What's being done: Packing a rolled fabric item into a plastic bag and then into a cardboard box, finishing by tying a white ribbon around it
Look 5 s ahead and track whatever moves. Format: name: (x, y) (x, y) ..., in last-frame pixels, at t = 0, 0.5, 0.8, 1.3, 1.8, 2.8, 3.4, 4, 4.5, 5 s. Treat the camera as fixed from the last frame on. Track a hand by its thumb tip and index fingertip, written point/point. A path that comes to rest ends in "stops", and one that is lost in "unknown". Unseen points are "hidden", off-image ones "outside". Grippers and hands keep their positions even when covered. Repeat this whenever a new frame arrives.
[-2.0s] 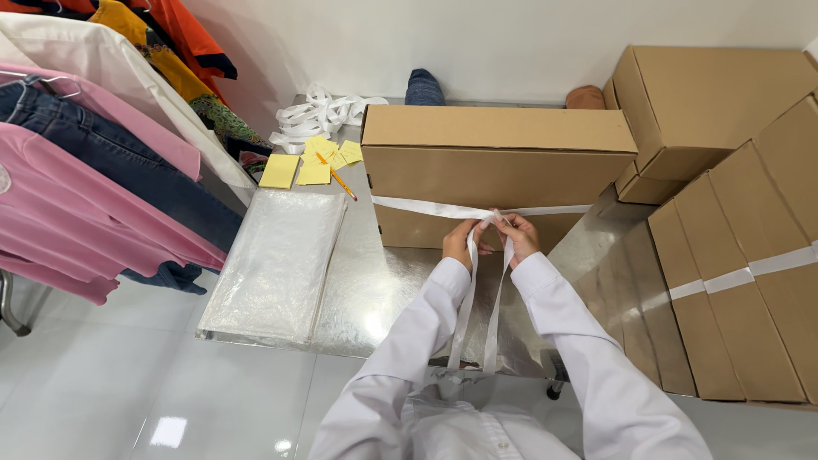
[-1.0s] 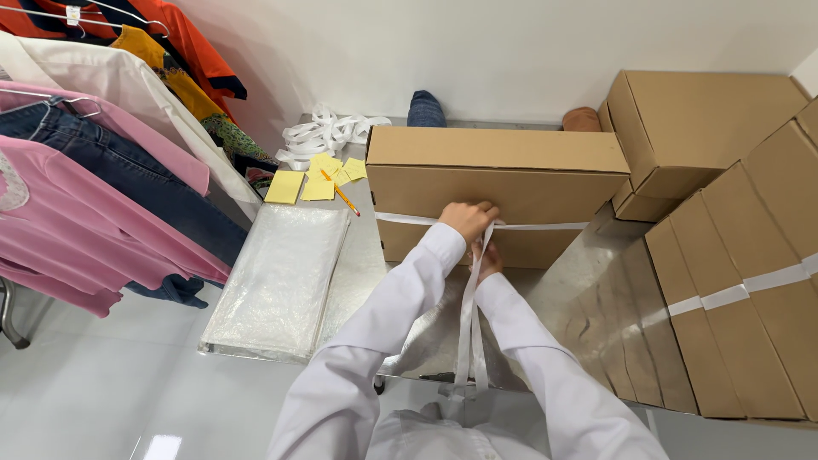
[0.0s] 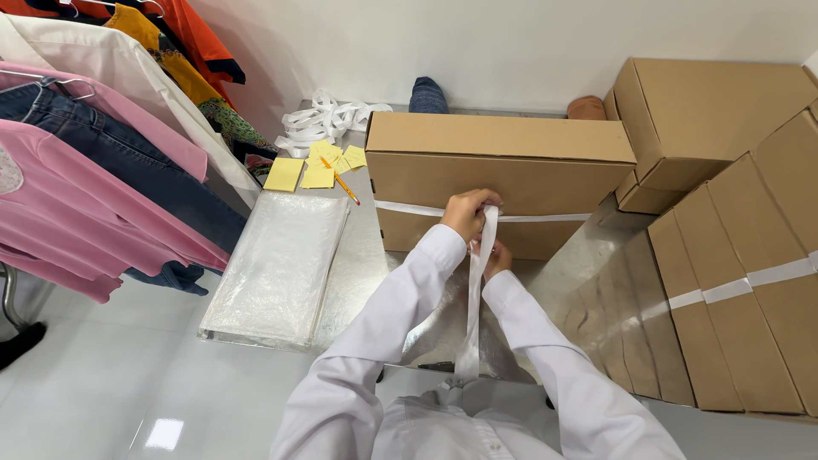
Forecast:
flat brown cardboard box: (497, 183) (497, 183) (497, 183) (497, 183) (497, 183) (501, 191) (490, 197) (516, 213) (511, 317) (502, 334)
long white ribbon: (488, 221) (494, 223) (493, 221) (491, 220) (485, 223) (493, 227) (488, 236) (470, 270) (427, 313) (461, 321)
left hand: (487, 208)/(501, 201) (501, 196)/(508, 191) (504, 154)/(521, 148) (506, 128)/(514, 128) (498, 123)/(507, 129) (520, 166)/(502, 125) (491, 212)/(481, 136) (442, 271)/(415, 186) (427, 361)/(430, 257) (455, 370)/(463, 281)
right hand: (470, 240)/(474, 234) (474, 242)/(469, 235) (473, 243)/(469, 235) (476, 250)/(472, 242) (468, 256)/(466, 246) (490, 260)/(480, 248) (498, 267)/(492, 254) (579, 263)/(564, 257) (577, 234)/(560, 232) (526, 203)/(529, 196)

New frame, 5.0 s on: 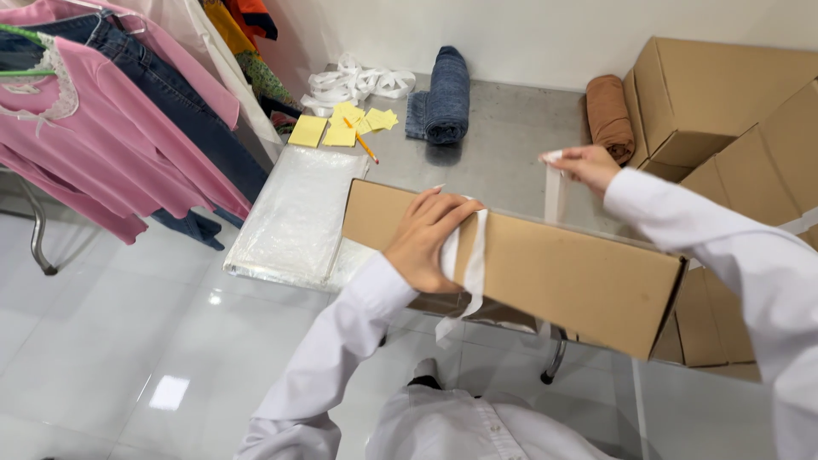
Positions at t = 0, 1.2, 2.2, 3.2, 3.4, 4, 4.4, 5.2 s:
flat brown cardboard box: (514, 266) (493, 240) stops
long white ribbon: (474, 262) (508, 233) (500, 234) (506, 233) (501, 237) (497, 241) (492, 242) (494, 234)
left hand: (469, 292)/(483, 207) (487, 296)/(498, 285) (514, 164)/(525, 184) (523, 235)/(502, 239) (504, 234)/(495, 231) (400, 198)/(389, 193) (473, 230)/(468, 227) (511, 220)/(500, 213)
right hand: (543, 161)/(546, 157) (505, 214)/(506, 210) (503, 238)/(501, 235) (496, 244)/(498, 237) (491, 246)/(494, 239) (490, 253)/(494, 244) (486, 250)/(490, 243) (474, 258)/(473, 250)

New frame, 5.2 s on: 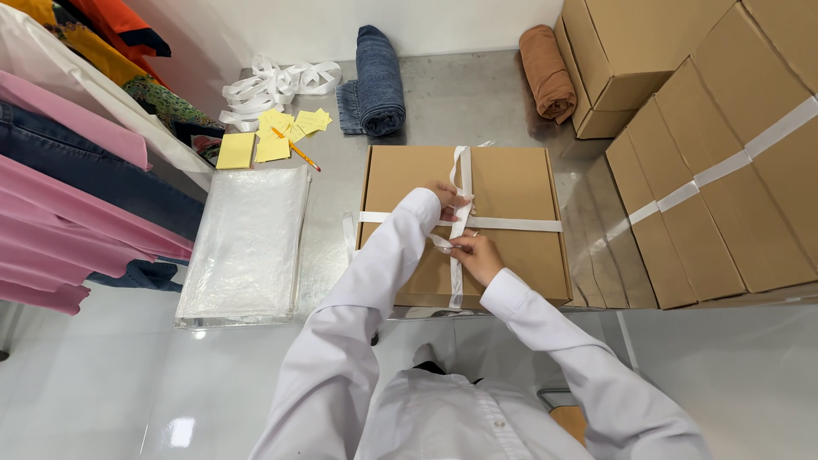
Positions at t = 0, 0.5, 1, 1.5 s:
right hand: (446, 251)/(443, 243) (475, 229)/(471, 223) (469, 209)/(441, 232) (466, 212)/(442, 237)

